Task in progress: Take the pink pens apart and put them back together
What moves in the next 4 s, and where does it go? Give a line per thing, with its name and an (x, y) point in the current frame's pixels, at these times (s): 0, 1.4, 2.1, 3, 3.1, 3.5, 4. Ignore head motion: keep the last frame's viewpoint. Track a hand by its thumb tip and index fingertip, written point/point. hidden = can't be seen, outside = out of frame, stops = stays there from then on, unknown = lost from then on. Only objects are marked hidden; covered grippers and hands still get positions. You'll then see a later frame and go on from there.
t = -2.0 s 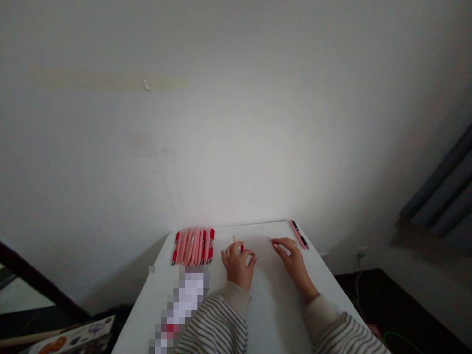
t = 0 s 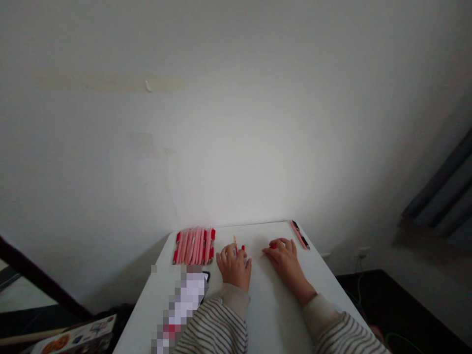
left hand: (247, 261)/(246, 257) (252, 262)/(249, 261) (253, 260)/(253, 258) (260, 268)/(256, 260) (260, 268)/(255, 262) (256, 269)/(253, 266) (249, 267)/(254, 265)

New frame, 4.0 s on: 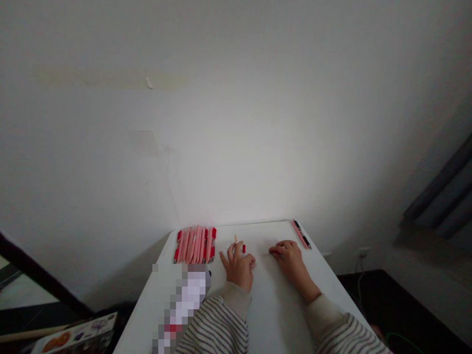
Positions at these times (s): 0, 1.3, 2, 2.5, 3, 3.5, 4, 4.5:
left hand: (250, 266)/(255, 264) (254, 261)/(255, 257) (253, 259)/(255, 255) (256, 258)/(258, 255) (254, 257)/(257, 254) stops

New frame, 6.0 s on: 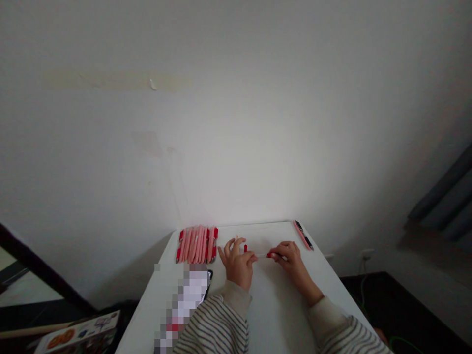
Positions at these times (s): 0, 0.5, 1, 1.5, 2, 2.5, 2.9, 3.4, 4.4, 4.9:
clear pen barrel with red clip: (268, 256) (267, 253) (266, 252) (275, 247) (276, 247) (275, 247) (275, 247) (277, 247) (283, 243) (284, 245)
red ink refill: (239, 245) (239, 245) (239, 245) (239, 245) (240, 247) (239, 246) (241, 246) (241, 239) (248, 244) (255, 249)
left hand: (254, 256)/(256, 257) (254, 257)/(255, 253) (255, 256)/(253, 250) (242, 254)/(239, 250) (240, 255)/(240, 255) (238, 255)/(239, 255) (238, 255)/(239, 256) (233, 247)/(234, 247) (233, 247)/(237, 250) (238, 249)/(243, 251)
right hand: (271, 253)/(268, 253) (270, 255)/(266, 249) (271, 254)/(267, 250) (275, 249)/(274, 246) (276, 249)/(274, 246) (275, 248)/(274, 246) (275, 249)/(273, 246) (277, 247)/(275, 245) (286, 243)/(283, 241) (289, 243)/(284, 241)

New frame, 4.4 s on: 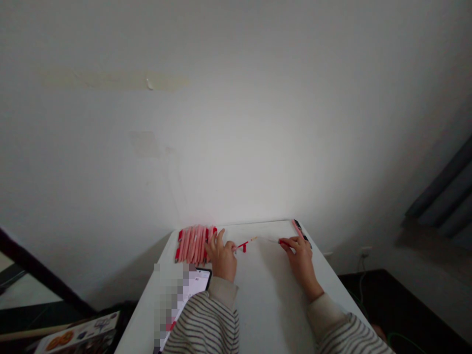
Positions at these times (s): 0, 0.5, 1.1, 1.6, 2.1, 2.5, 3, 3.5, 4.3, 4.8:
red ink refill: (246, 243) (252, 247) (259, 250) (261, 248) (262, 247) stops
left hand: (231, 246)/(235, 249) (236, 248)/(241, 250) (242, 249)/(246, 251) (247, 250)/(248, 249) (246, 249)/(248, 247) (245, 249)/(249, 248) (246, 249)/(249, 246) (239, 247)/(242, 242) (240, 245)/(240, 243) (239, 242)/(237, 245)
right hand: (283, 242)/(281, 240) (286, 241)/(281, 240) (276, 245)/(273, 243) stops

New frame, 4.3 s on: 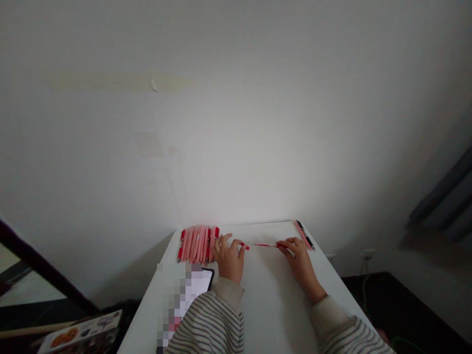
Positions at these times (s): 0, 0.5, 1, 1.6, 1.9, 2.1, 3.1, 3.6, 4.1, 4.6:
red rubber grip sleeve: (246, 247) (245, 245) (247, 246) (248, 247) (251, 248) (254, 249) (256, 250) (260, 245) stops
left hand: (243, 245)/(242, 244) (241, 242)/(239, 246) (242, 243)/(240, 248) (244, 243)/(241, 251) (246, 244)/(243, 252) (249, 247)/(247, 250) (251, 251)/(252, 247) (244, 249)/(242, 243) (239, 253)/(237, 253) (237, 253)/(237, 252)
right hand: (280, 247)/(277, 243) (280, 247)/(276, 244) (278, 247)/(276, 244) (277, 248)/(274, 244) (276, 249)/(272, 245) (274, 250)/(271, 246) (272, 252)/(269, 249) (277, 249)/(274, 245) stops

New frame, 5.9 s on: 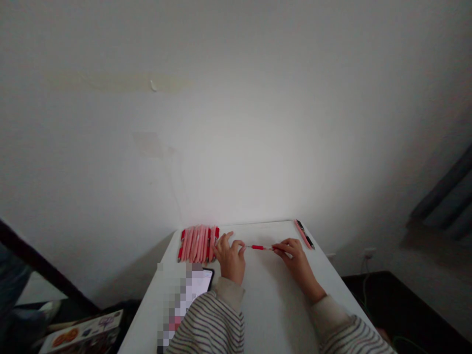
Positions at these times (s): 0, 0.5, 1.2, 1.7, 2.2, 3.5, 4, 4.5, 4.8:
left hand: (241, 247)/(244, 246) (243, 247)/(246, 247) (247, 247)/(248, 248) (247, 247)/(248, 247) (248, 248)/(248, 244) (231, 249)/(234, 249) (241, 242)/(240, 244) (244, 243)/(243, 246) (245, 244)/(245, 247)

